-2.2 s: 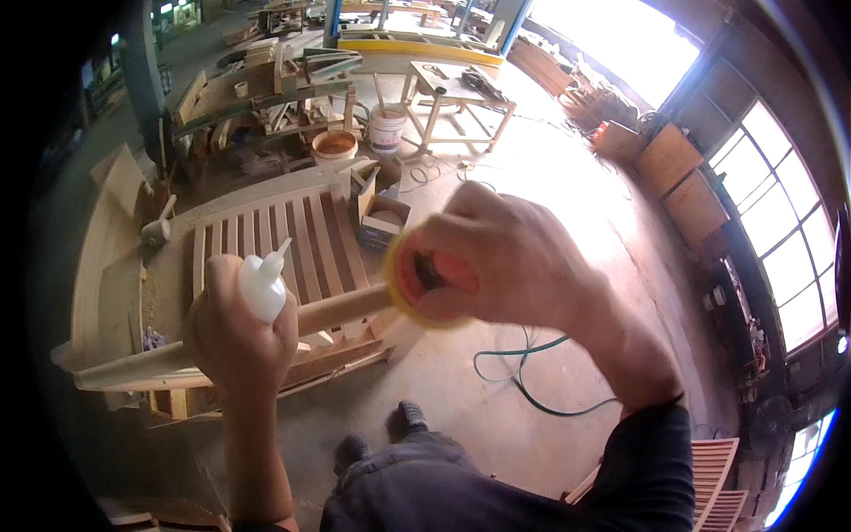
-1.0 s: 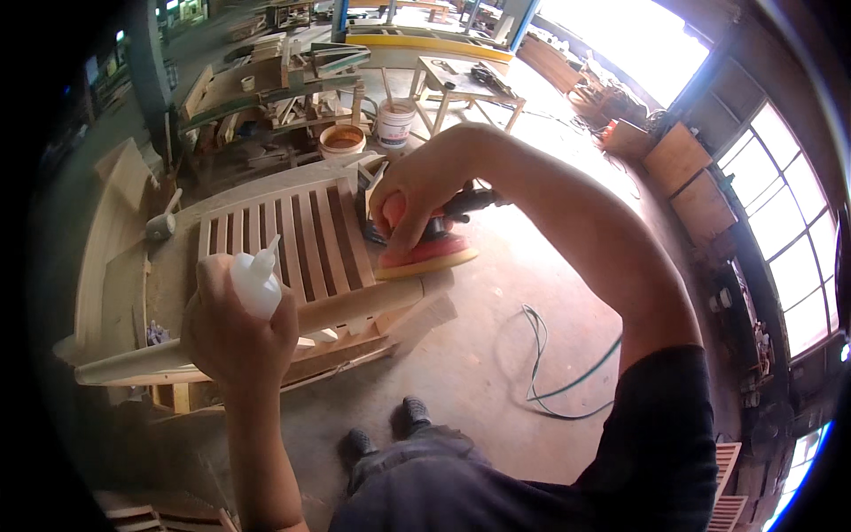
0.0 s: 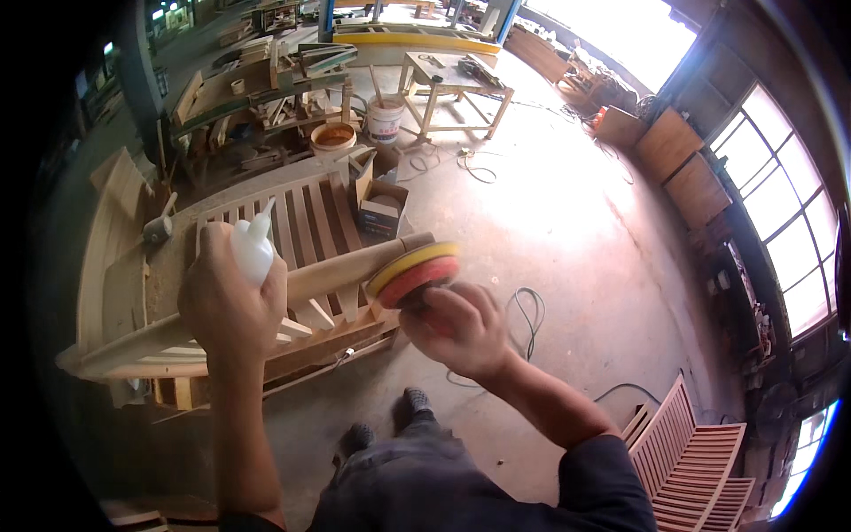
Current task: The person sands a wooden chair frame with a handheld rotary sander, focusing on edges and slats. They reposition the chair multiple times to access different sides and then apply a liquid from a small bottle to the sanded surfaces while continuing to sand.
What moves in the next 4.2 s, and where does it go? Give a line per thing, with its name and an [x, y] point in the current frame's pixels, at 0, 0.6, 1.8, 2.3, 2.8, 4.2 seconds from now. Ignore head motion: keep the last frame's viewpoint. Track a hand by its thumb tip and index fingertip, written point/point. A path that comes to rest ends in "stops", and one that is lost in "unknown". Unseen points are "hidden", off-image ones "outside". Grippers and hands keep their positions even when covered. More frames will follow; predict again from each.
red and yellow rotary sander: [418, 282] [443, 361] [459, 375] [460, 378] [476, 365] [411, 213]
small white squeeze bottle: [253, 249] [191, 249] [348, 288] [339, 292] [342, 290] [274, 271]
slatted wooden chair frame: [290, 275] [281, 277] [304, 251] [304, 251] [304, 251] [232, 275]
left hand: [263, 245]/[239, 237] [218, 254]/[202, 273] [375, 292]/[356, 285] [363, 295]/[345, 289] [366, 297]/[347, 285] [273, 276]/[237, 243]
right hand: [418, 321]/[403, 316] [438, 374]/[454, 341] [460, 386]/[469, 360] [461, 389]/[470, 362] [472, 373]/[492, 348] [381, 231]/[394, 208]

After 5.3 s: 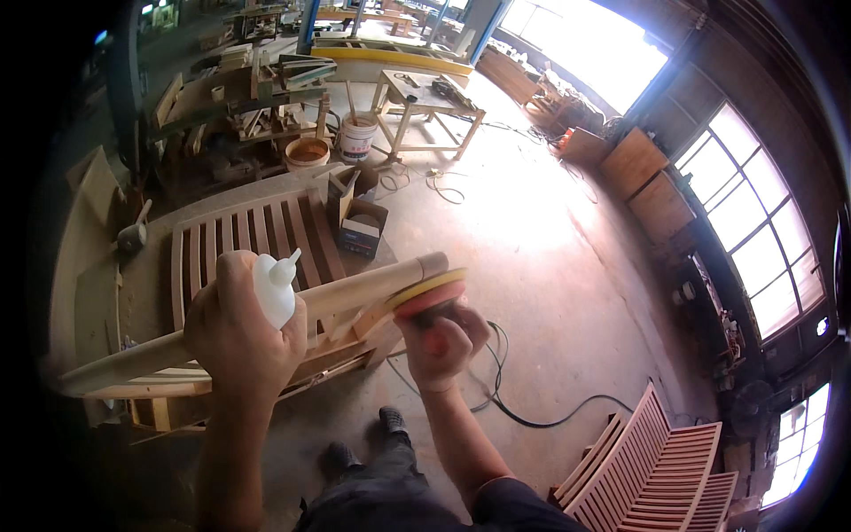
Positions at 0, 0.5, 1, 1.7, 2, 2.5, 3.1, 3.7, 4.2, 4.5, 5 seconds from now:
red and yellow rotary sander: [432, 303] [441, 253] [395, 240] [404, 257] [424, 286] [389, 364] [409, 383] [397, 406] [367, 442] [388, 424] [444, 381]
small white squeeze bottle: [274, 289] [277, 294] [258, 282] [261, 266] [260, 267] [249, 273] [128, 456] [125, 411] [135, 401] [121, 400] [121, 400]
slatted wooden chair frame: [259, 299] [253, 290] [263, 282] [268, 288] [272, 290] [262, 284] [242, 320] [242, 320] [242, 320] [242, 320] [251, 280]
left hand: [281, 289]/[256, 261] [284, 293]/[259, 264] [255, 275]/[231, 261] [260, 260]/[239, 243] [268, 259]/[244, 244] [249, 261]/[227, 252] [115, 453]/[119, 426] [129, 405]/[129, 413] [143, 400]/[139, 400] [102, 386]/[99, 387] [301, 342]/[289, 274]
right hand: [395, 320]/[436, 320] [439, 277]/[452, 232] [372, 260]/[367, 246] [401, 271]/[413, 232] [414, 326]/[419, 319] [388, 384]/[391, 361] [412, 398]/[411, 370] [397, 420]/[400, 389] [367, 457]/[376, 428] [376, 435]/[413, 411] [435, 388]/[473, 370]

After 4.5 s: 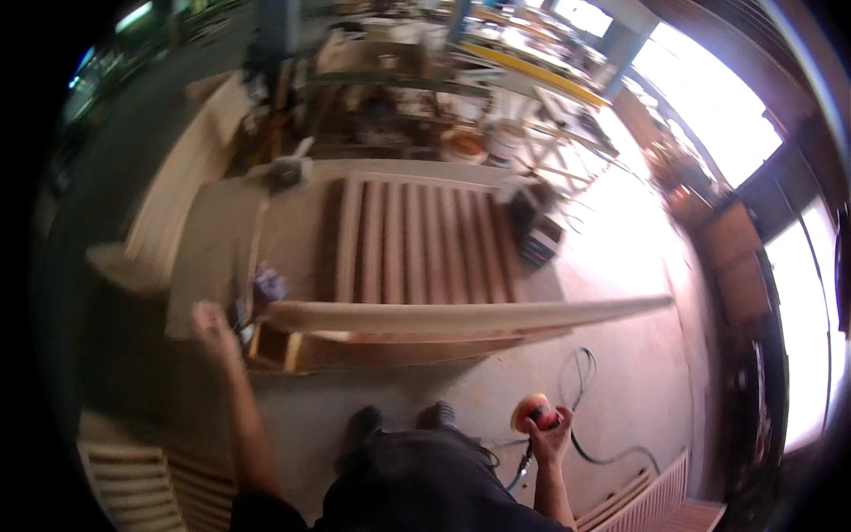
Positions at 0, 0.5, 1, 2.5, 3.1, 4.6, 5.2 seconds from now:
red and yellow rotary sander: [536, 415] [598, 389] [629, 347] [657, 293] [626, 338] [620, 412] [591, 432]
slatted wooden chair frame: [425, 295] [448, 258] [437, 261] [439, 323] [445, 292] [430, 338] [428, 337]
left hand: [216, 305]/[206, 303] [621, 337]/[627, 291] [621, 318]/[622, 301] [606, 335]/[582, 318] [601, 322]/[582, 310] [512, 459]/[503, 442] [499, 456]/[497, 448]
right hand: [525, 423]/[558, 409] [594, 393]/[616, 387] [610, 359]/[645, 353] [652, 300]/[639, 281] [606, 355]/[621, 350] [631, 425]/[610, 394] [598, 436]/[572, 423]

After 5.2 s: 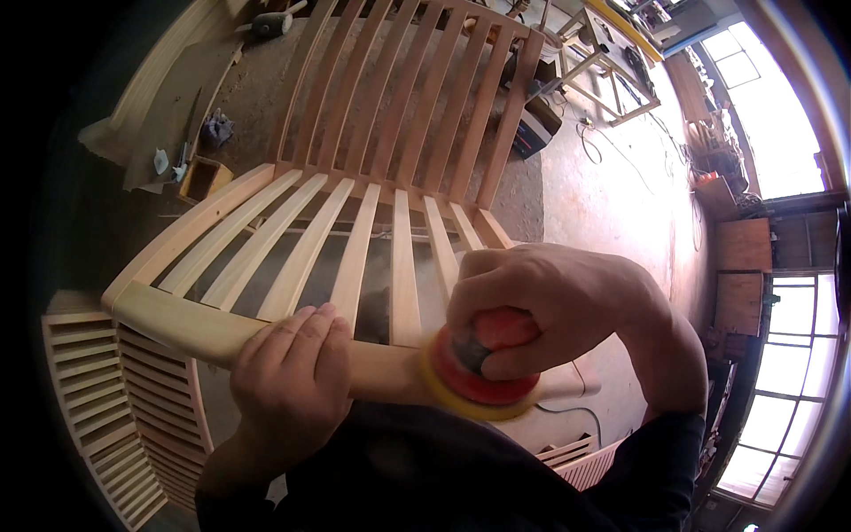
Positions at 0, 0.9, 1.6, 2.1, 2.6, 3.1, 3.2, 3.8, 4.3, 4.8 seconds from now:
red and yellow rotary sander: [485, 359] [635, 294] [631, 336] [506, 356] [507, 303] [506, 250] [506, 259] [544, 261] [617, 187] [664, 154]
slatted wooden chair frame: [372, 199] [429, 201] [431, 189] [435, 200] [445, 173] [479, 103] [483, 100] [486, 103] [475, 94] [474, 73]
left hand: [329, 338]/[329, 325] [365, 314]/[334, 285] [348, 290]/[334, 266] [347, 307]/[346, 277] [361, 301]/[353, 270] [402, 98]/[373, 70] [403, 98]/[371, 69] [402, 103]/[368, 72] [419, 102]/[374, 74] [478, 113]/[388, 84]
right hand: [494, 370]/[460, 331] [634, 287]/[628, 257] [622, 354]/[648, 324] [490, 363]/[536, 342] [489, 309]/[511, 281] [497, 270]/[538, 227] [495, 278]/[532, 240] [541, 267]/[564, 248] [585, 200]/[630, 214] [645, 164]/[680, 149]

